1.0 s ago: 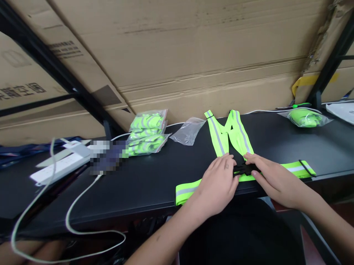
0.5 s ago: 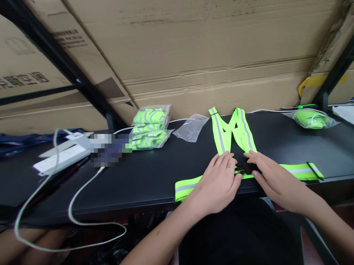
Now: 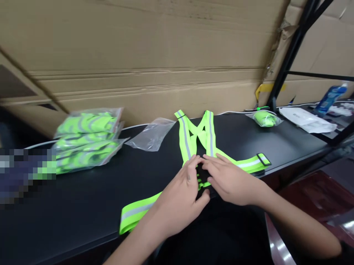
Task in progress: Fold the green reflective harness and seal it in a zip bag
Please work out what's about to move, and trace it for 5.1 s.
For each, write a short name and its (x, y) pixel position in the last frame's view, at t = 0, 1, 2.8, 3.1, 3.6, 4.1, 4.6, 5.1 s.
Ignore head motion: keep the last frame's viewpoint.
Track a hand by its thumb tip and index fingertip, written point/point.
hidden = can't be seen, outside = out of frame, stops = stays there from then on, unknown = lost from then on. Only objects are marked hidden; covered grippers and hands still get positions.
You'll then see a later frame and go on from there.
green reflective harness: (200, 158) (195, 162) (204, 164) (201, 161) (195, 163) (196, 165) (195, 164) (201, 147)
left hand: (205, 187)/(204, 161) (190, 193)/(184, 178) (218, 205)/(219, 177) (220, 206)/(216, 176) (212, 203)/(206, 179) (152, 228)/(158, 202) (138, 210)/(122, 186) (236, 157)/(231, 150)
right hand: (211, 181)/(199, 167) (200, 190)/(201, 175) (256, 150)/(264, 141) (243, 140)/(249, 133) (211, 180)/(202, 177) (204, 196)/(201, 180) (200, 205)/(203, 182) (198, 217)/(204, 186)

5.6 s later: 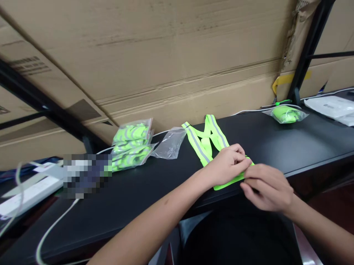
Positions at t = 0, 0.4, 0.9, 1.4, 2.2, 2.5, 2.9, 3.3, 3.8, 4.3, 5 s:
green reflective harness: (216, 151) (214, 152) (206, 175) (207, 176) (211, 157) (208, 162) (209, 171) (212, 161) (216, 160) (216, 163) (218, 178)
left hand: (251, 161)/(246, 173) (228, 176)/(232, 170) (197, 219)/(207, 206) (197, 216)/(205, 207) (203, 168)/(204, 162) (214, 198)/(206, 169) (200, 204)/(204, 192) (201, 163)/(202, 173) (209, 171)/(204, 169) (210, 180)/(207, 167) (219, 206)/(207, 198)
right hand: (241, 182)/(241, 184) (240, 186)/(233, 172) (238, 203)/(227, 202) (238, 203)/(228, 198) (222, 166)/(223, 153) (229, 185)/(223, 170) (234, 196)/(228, 187) (222, 159)/(225, 161) (228, 166)/(230, 159) (228, 178)/(226, 159) (233, 187)/(234, 174)

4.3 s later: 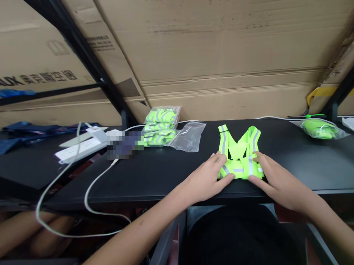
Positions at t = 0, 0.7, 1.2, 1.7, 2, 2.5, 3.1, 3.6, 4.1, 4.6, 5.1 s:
green reflective harness: (240, 160) (243, 175) (241, 163) (240, 164) (242, 170) (240, 177) (243, 179) (238, 160) (237, 162) (239, 171) (239, 171)
left hand: (234, 176)/(230, 163) (246, 201)/(229, 191) (234, 161)/(227, 156) (229, 160)/(231, 159) (241, 201)/(235, 170) (242, 204)/(233, 172) (235, 189)/(234, 178) (232, 151)/(227, 147) (230, 153)/(231, 150) (229, 158)/(230, 153) (228, 173)/(232, 161)
right hand: (250, 177)/(249, 160) (259, 187)/(258, 175) (247, 153)/(252, 153) (253, 169)/(244, 158) (250, 198)/(244, 166) (239, 204)/(243, 173) (247, 191)/(246, 176) (240, 150)/(238, 152) (240, 167)/(233, 154) (239, 178)/(230, 159) (233, 202)/(225, 167)

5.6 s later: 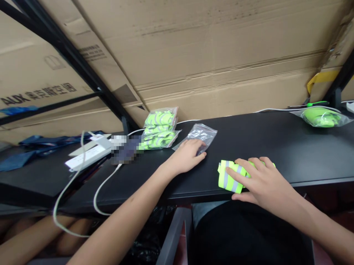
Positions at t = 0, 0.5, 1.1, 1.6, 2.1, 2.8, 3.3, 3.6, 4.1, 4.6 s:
green reflective harness: (237, 175) (246, 167) (251, 163) (250, 167) (247, 171) (250, 169) (247, 167) (245, 165) (238, 161) (221, 144)
clear zip bag: (198, 139) (205, 162) (211, 162) (215, 165) (216, 165) (217, 168) (220, 169) (220, 168) (219, 166) (217, 144)
left hand: (206, 152)/(206, 147) (221, 160)/(209, 140) (228, 185)/(228, 138) (235, 187)/(241, 146) (235, 187)/(243, 148) (247, 186)/(241, 156) (250, 184)/(244, 154) (250, 184)/(244, 149) (244, 178)/(248, 148) (223, 112)/(234, 116)
right hand: (234, 195)/(228, 171) (247, 177)/(241, 160) (250, 171)/(247, 155) (249, 178)/(245, 160) (247, 182)/(241, 166) (261, 189)/(243, 170) (252, 176)/(246, 162) (253, 179)/(243, 165) (235, 172)/(242, 151) (227, 130)/(222, 120)

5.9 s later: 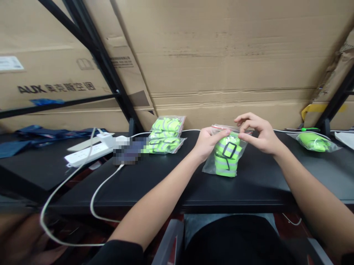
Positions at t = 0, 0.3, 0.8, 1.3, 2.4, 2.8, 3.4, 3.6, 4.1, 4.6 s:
green reflective harness: (227, 155) (230, 155) (229, 152) (231, 153) (233, 149) (233, 151) (232, 152) (233, 153) (233, 154) (236, 159)
clear zip bag: (226, 152) (228, 152) (227, 151) (228, 151) (231, 148) (232, 150) (230, 151) (231, 151) (232, 153) (233, 156)
left hand: (232, 131)/(233, 131) (231, 128)/(234, 130) (228, 125)/(230, 129) (230, 129)/(232, 130) (221, 128)/(221, 130) (227, 130)/(226, 132) (227, 130)/(226, 130) (228, 130)/(226, 129) (229, 131)/(227, 132) (234, 135)/(236, 137)
right hand: (239, 136)/(242, 137) (245, 128)/(249, 132) (242, 130)/(245, 133) (240, 131)/(242, 135) (248, 129)/(251, 133) (245, 131)/(245, 132) (240, 133)/(240, 135) (240, 132)/(242, 135) (238, 133)/(239, 136) (235, 136)/(235, 138)

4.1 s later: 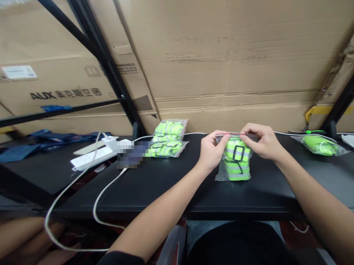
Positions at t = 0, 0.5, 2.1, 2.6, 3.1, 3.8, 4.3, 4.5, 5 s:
green reflective harness: (237, 158) (239, 163) hidden hidden hidden (336, 148) stops
clear zip bag: (235, 157) (237, 160) hidden hidden hidden (334, 147) stops
bagged green harness: (166, 150) (166, 150) (166, 150) (184, 149) (222, 142) (231, 146) (231, 142) (230, 141) (227, 140)
left hand: (232, 135)/(230, 136) (238, 139)/(239, 140) (203, 153)/(204, 148) (192, 160)/(195, 163) (222, 151)/(221, 145) (232, 153)/(231, 158) (217, 144)/(213, 134) (219, 148)/(219, 143) (220, 148)/(219, 140)

